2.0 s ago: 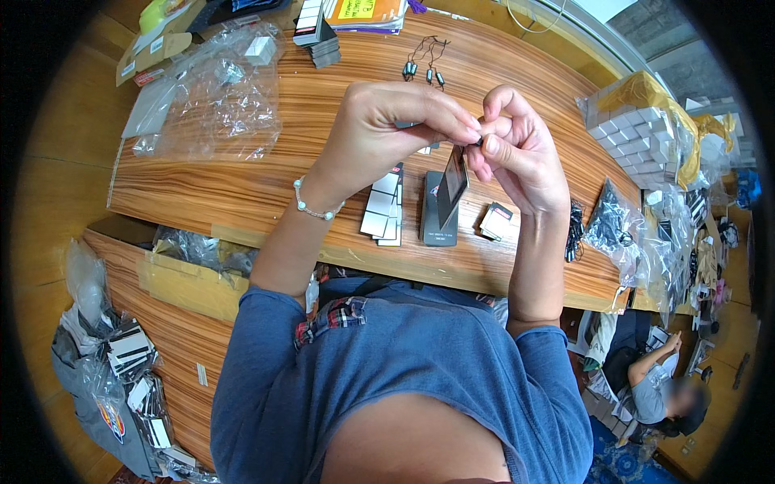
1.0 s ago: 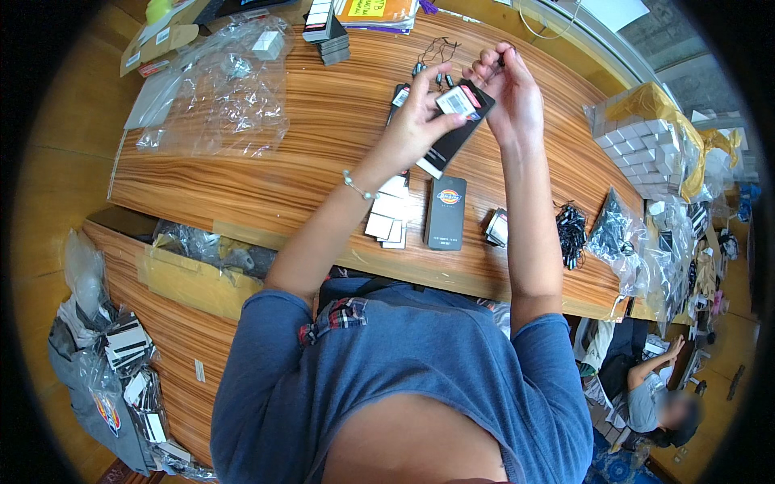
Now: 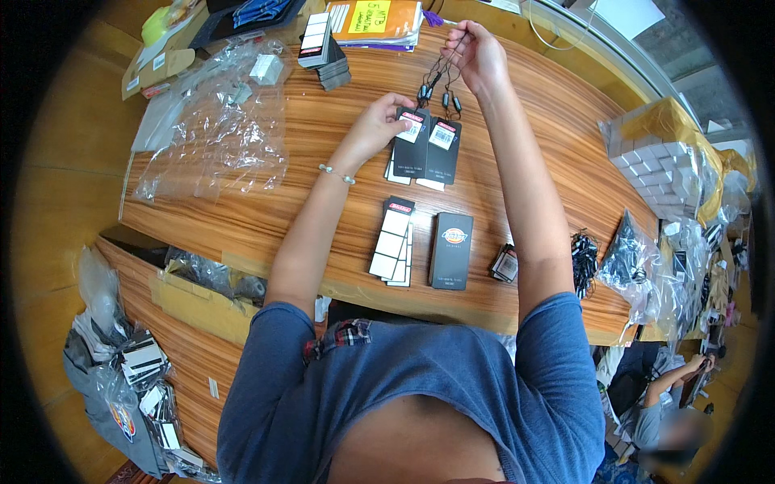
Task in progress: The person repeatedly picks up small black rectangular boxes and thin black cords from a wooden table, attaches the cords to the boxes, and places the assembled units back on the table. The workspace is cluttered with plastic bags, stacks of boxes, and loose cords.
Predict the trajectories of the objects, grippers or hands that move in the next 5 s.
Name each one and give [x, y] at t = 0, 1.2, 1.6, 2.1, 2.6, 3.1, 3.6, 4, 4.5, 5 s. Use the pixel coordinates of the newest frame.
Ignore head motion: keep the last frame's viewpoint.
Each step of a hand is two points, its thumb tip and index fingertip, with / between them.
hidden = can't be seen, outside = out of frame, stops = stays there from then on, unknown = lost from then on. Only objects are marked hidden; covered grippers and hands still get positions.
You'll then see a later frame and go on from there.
black logo hang tag: [452, 250] [452, 250] [452, 250] [448, 240] [449, 259] [469, 267] [472, 266] [474, 269] [470, 269] [532, 281]
small barcode label: [505, 263] [505, 263] [505, 263] [523, 258] [523, 267] [479, 259] [482, 255] [484, 258] [480, 259] [545, 284]
black cord with plastic seal: hidden hidden hidden hidden hidden hidden hidden hidden [591, 250] [625, 242]
left hand: [413, 124]/[414, 107] [395, 103]/[388, 89] [456, 251]/[448, 209] [450, 234]/[444, 203] [452, 245]/[452, 216] [465, 251]/[469, 221] [467, 247]/[470, 219] [471, 250]/[474, 223] [468, 250]/[471, 225] [534, 272]/[542, 263]
right hand: [470, 23]/[458, 26] [461, 38]/[461, 43] [513, 242]/[519, 230] [519, 251]/[524, 237] [517, 256]/[520, 246] [558, 254]/[561, 249] [579, 258]/[578, 254] [570, 260]/[572, 253] [589, 251]/[594, 249] [630, 248]/[637, 228]

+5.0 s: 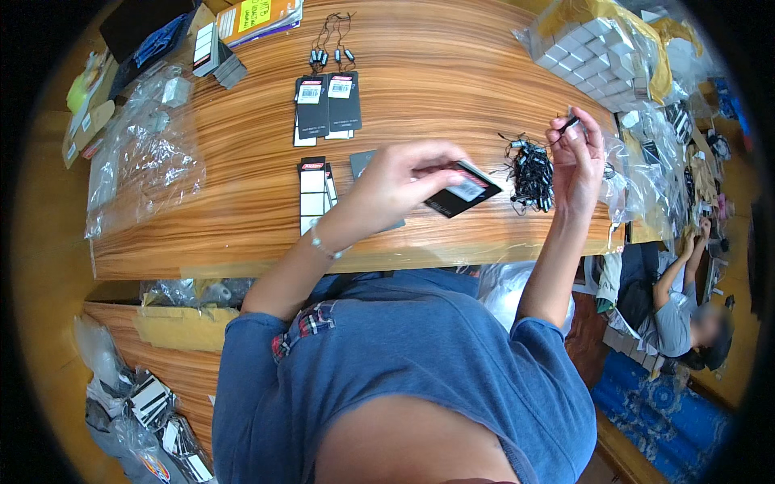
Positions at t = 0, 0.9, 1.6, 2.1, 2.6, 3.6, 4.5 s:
black logo hang tag: [463, 191] [459, 203] [384, 115] [386, 118] [388, 125] [409, 106] [370, 76]
small barcode label: [467, 185] [464, 199] [380, 102] [383, 108] [386, 109] hidden hidden
black cord with plastic seal: [566, 126] [506, 142] [439, 148] [375, 158] [395, 145] [414, 142] hidden
left hand: [459, 181]/[467, 169] [462, 190]/[467, 178] [377, 102]/[371, 79] [385, 111]/[382, 92] [392, 109]/[391, 92] [403, 121]/[403, 103] [403, 115]/[414, 104]
right hand: [572, 130]/[574, 108] [598, 75]/[596, 57] [410, 100]/[412, 87] [408, 103]/[428, 81] [413, 101]/[426, 81] [425, 111]/[439, 115] [438, 96]/[428, 78]

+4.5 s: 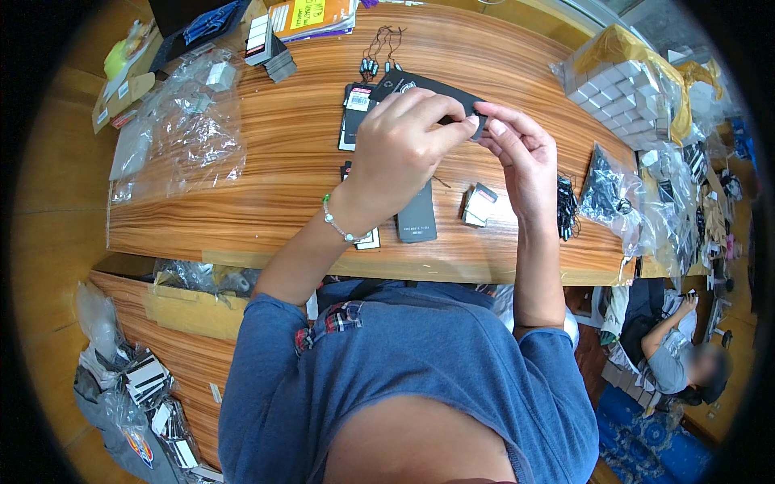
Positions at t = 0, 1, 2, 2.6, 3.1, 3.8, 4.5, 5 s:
black logo hang tag: [432, 94] [455, 149] [470, 161] [460, 164] [443, 159] [466, 138] [445, 142] [450, 170]
small barcode label: hidden [458, 136] hidden hidden hidden [462, 132] [449, 119] [447, 147]
black cord with plastic seal: hidden [473, 136] [472, 162] [455, 151] [433, 152] [466, 139] [455, 103] [459, 116]
long white panelled tag: [366, 236] [366, 236] [372, 160] [459, 121] [464, 105] [459, 116] [460, 104] hidden
left hand: [459, 135]/[470, 127] [457, 131]/[465, 107] [374, 139]/[367, 112] [451, 128]/[454, 113] [450, 123]/[461, 109] [441, 130]/[445, 127] [443, 107]/[445, 98] [450, 109]/[451, 108]
right hand: [490, 122]/[482, 104] [563, 79]/[559, 62] [507, 103]/[502, 79] [474, 119]/[487, 90] [481, 104]/[470, 86] [556, 79]/[554, 74] [524, 95]/[516, 77] [474, 123]/[485, 100]

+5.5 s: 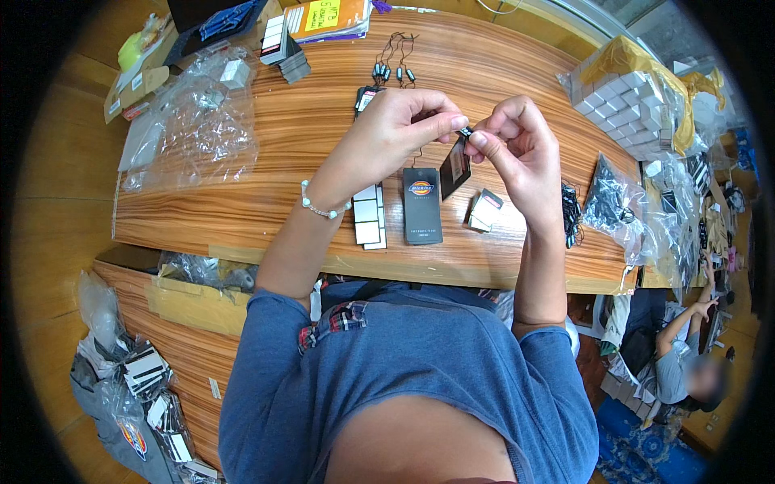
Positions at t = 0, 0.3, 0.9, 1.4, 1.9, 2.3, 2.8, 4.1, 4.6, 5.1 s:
black logo hang tag: [454, 169] [456, 156] [474, 152] [462, 144] [407, 117] [404, 126] [401, 120] stops
small barcode label: [457, 160] [456, 151] [482, 142] [467, 126] [407, 99] [404, 106] stops
black cord with plastic seal: [465, 132] [474, 132] [511, 96] [513, 75] [427, 55] [409, 75] stops
long white panelled tag: hidden hidden hidden [442, 187] [400, 151] [400, 157] [398, 150] stops
black logo hang tag: [421, 206] [421, 206] [421, 206] [421, 206] [421, 206] [421, 206] [421, 206] [462, 220] [483, 212] [525, 196]
small barcode label: [486, 211] [486, 211] [486, 211] [486, 211] [486, 211] [486, 211] [486, 211] [459, 211] [477, 209] [524, 194]
black cord with plastic seal: hidden hidden hidden hidden hidden hidden hidden hidden [584, 179] [539, 155]
left hand: [461, 123]/[460, 133] [472, 122]/[471, 134] [476, 140]/[478, 114] [461, 129]/[468, 90] [403, 103]/[406, 81] [399, 110]/[397, 87] [398, 155]/[393, 124] [456, 207]/[457, 181] [473, 202]/[478, 190] [523, 186]/[529, 179]
right hand: [473, 134]/[488, 125] [481, 130]/[494, 114] [517, 104]/[508, 97] [508, 76]/[504, 76] outside [415, 8]/[411, 11] [433, 31]/[433, 28] [523, 182]/[528, 170] [593, 160]/[597, 160] [552, 139]/[550, 131]

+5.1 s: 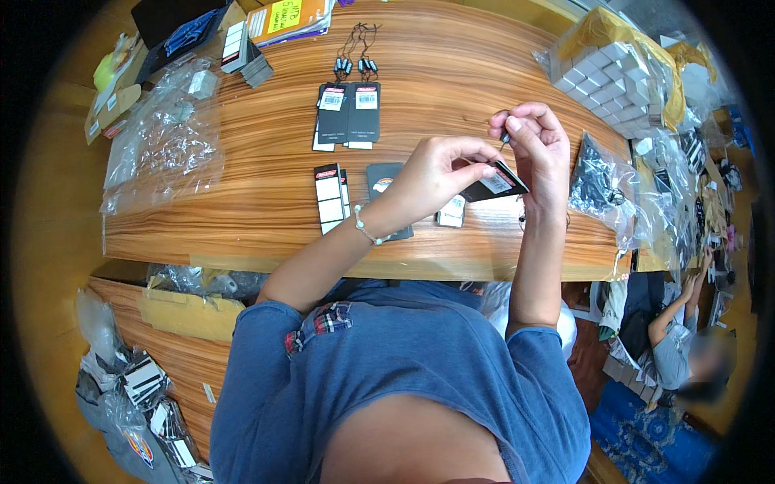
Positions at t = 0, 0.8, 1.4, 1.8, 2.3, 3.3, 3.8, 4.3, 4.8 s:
black logo hang tag: [493, 183] [388, 108] [389, 114] [393, 111] [396, 111] [422, 104] [434, 101] [400, 126] [387, 141]
small barcode label: [496, 180] [393, 103] [397, 102] [400, 99] [401, 100] hidden hidden hidden hidden
black cord with plastic seal: [505, 137] [435, 119] [411, 139] [394, 142] [395, 140] [421, 130] [428, 107] [433, 107] [409, 120]
long white panelled tag: [328, 197] [328, 197] [328, 197] [328, 197] [328, 197] [328, 197] [328, 197] [325, 205] [360, 126]
left hand: [490, 171]/[497, 163] [380, 102]/[376, 86] [390, 102]/[385, 87] [391, 99]/[391, 84] [393, 97]/[392, 83] [405, 108]/[425, 97] [354, 145]/[350, 110] [329, 193]/[318, 160] [379, 110]/[376, 95]
right hand: [518, 118]/[515, 109] [424, 85]/[419, 77] [411, 94]/[416, 89] [414, 94]/[418, 89] [416, 94]/[423, 88] [472, 61]/[464, 64] [460, 47]/[456, 28] [456, 66]/[452, 47] [397, 102]/[403, 80]

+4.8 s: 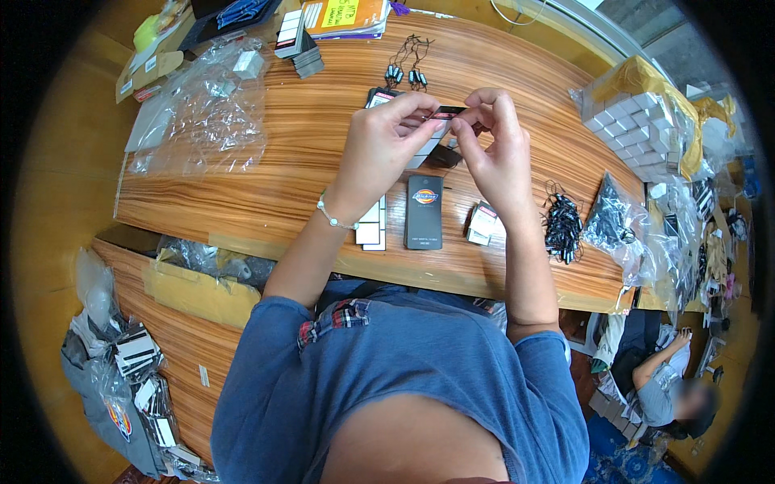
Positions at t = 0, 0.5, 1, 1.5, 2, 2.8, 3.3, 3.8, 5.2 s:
black logo hang tag: [444, 156] [443, 157] [443, 155] [452, 160] [492, 156] [419, 155] [418, 150] [434, 158] [475, 121]
small barcode label: hidden hidden [447, 152] [457, 145] [467, 138] hidden hidden [435, 149] hidden
black cord with plastic seal: [466, 140] [442, 150] [459, 131] [474, 108] [436, 126] [439, 104] [444, 108] [450, 111] [492, 103]
long white panelled tag: [430, 138] [452, 117] [404, 99] [448, 112] [424, 113] [440, 157] [431, 153] hidden [506, 120]
left hand: [441, 125]/[440, 110] [444, 131]/[451, 111] [444, 124]/[453, 115] [428, 116]/[429, 116] [452, 135]/[442, 113] [433, 104]/[434, 85] [433, 100]/[436, 95] [441, 109]/[444, 95] [488, 96]/[488, 90]
right hand: [459, 121]/[470, 103] [466, 118]/[484, 103] [470, 109]/[461, 103] [544, 84]/[532, 88] [525, 82]/[512, 79] [473, 105]/[471, 92] [463, 113]/[468, 103] [462, 116]/[467, 105] [497, 110]/[495, 106]

